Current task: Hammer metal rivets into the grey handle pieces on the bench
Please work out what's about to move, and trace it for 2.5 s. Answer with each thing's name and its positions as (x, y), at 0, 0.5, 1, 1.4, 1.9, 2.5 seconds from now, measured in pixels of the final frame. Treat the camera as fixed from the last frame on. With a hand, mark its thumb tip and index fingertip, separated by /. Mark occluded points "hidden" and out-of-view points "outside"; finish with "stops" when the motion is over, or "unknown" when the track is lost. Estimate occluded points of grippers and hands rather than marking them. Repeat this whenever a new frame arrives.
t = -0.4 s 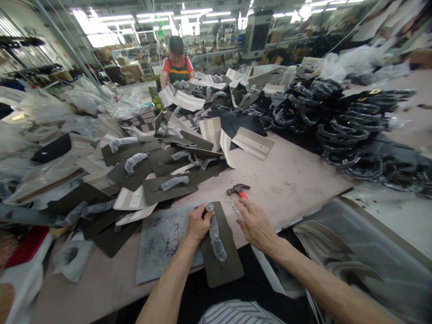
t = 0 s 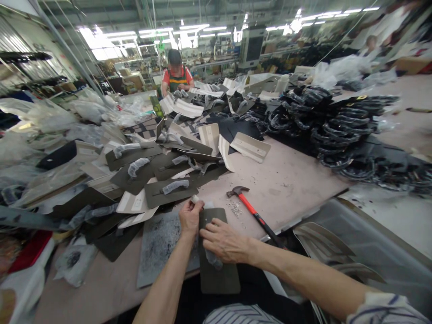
red-handled claw hammer: (254, 212) (254, 212) (254, 212) (254, 212) (252, 210) (242, 192)
grey panel with wrapped handle: (218, 250) (218, 238) (220, 235) (215, 241) stops
left hand: (200, 199)/(199, 201) (199, 202)/(197, 201) (205, 202)/(203, 198) (203, 207)/(200, 204) (202, 208)/(202, 205) (204, 211)/(207, 210)
right hand: (210, 249)/(209, 246) (216, 225)/(213, 216) (218, 225)/(213, 215) (210, 228)/(208, 217) (254, 216)/(256, 212) (241, 204)/(243, 213)

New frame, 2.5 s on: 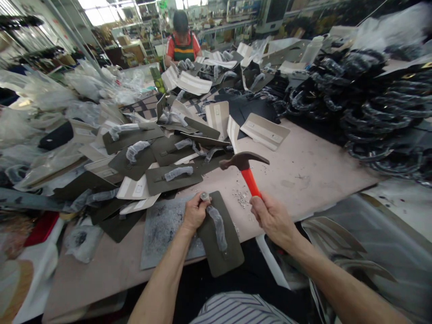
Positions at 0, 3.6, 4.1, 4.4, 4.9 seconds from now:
red-handled claw hammer: (253, 186) hidden (265, 202) stops
metal rivet punch: (204, 197) (184, 203) (187, 199) (192, 197) (195, 196)
grey panel with wrapped handle: (234, 133) (241, 182) (212, 233) stops
left hand: (208, 202)/(211, 201) (190, 201)/(188, 201) (194, 199)/(192, 196) (198, 198)/(196, 194) (201, 198)/(200, 195)
right hand: (251, 200)/(253, 209) (250, 188)/(249, 187) (223, 250)/(219, 257) (234, 250)/(238, 263) (267, 207)/(269, 206)

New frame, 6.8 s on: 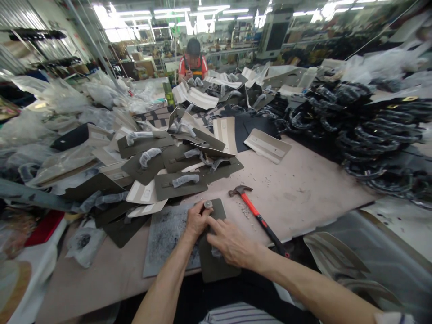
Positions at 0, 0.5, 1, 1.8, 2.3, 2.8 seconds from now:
metal rivet punch: (208, 206) (179, 187) (197, 205) (203, 210) (202, 211) (206, 211)
grey panel with wrapped handle: (217, 243) (213, 232) (222, 248) (223, 247) (215, 249) (214, 251)
left hand: (211, 208)/(212, 205) (189, 188)/(186, 186) (204, 206)/(203, 204) (208, 212)/(208, 210) (207, 214)/(208, 211) (209, 215)/(212, 215)
right hand: (221, 244)/(211, 239) (225, 224)/(224, 221) (209, 228)/(217, 214) (213, 233)/(214, 230) (212, 235)/(212, 221) (255, 220)/(256, 219)

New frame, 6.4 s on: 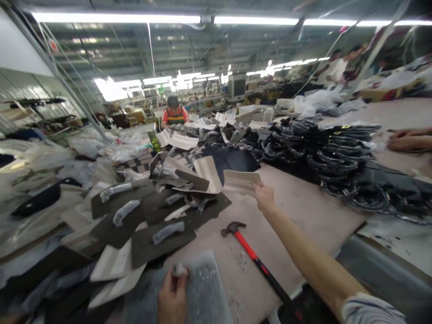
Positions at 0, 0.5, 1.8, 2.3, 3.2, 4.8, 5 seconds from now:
red-handled claw hammer: (254, 257) (254, 257) (254, 257) (252, 253) (270, 202) (257, 264) (257, 264)
metal rivet punch: (178, 271) (167, 279) (188, 257) (194, 261) (196, 261) hidden hidden
grey panel with wrapped handle: (242, 183) (208, 300) (209, 314) (214, 315) (214, 315) (156, 288) (178, 289)
left hand: (188, 272)/(186, 270) (175, 277)/(174, 273) (194, 260)/(194, 255) (198, 265)/(200, 259) (198, 266)/(201, 261) unknown
right hand: (252, 180)/(251, 181) outside outside/(199, 305) (251, 265)/(252, 256) (241, 249)/(239, 253) (174, 278)/(182, 253) (190, 279)/(199, 255)

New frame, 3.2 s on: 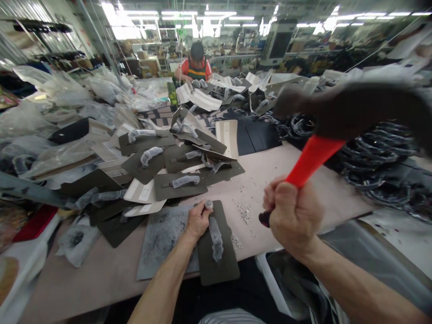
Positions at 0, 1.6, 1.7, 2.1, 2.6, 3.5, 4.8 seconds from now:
red-handled claw hammer: (311, 160) (259, 219) (259, 219) (259, 219) (259, 219) (259, 219) (252, 208)
metal rivet punch: (209, 206) hidden hidden (187, 202) (183, 203) (192, 206) (202, 209)
grey panel with wrapped handle: (217, 243) (186, 209) (201, 216) (214, 239) (220, 248) (211, 248) (213, 249)
right hand: (272, 193)/(265, 197) (205, 203)/(207, 191) (215, 208)/(219, 198) (220, 236)/(222, 242) (222, 223)/(220, 211) (203, 233)/(207, 233) (244, 215)/(248, 207)

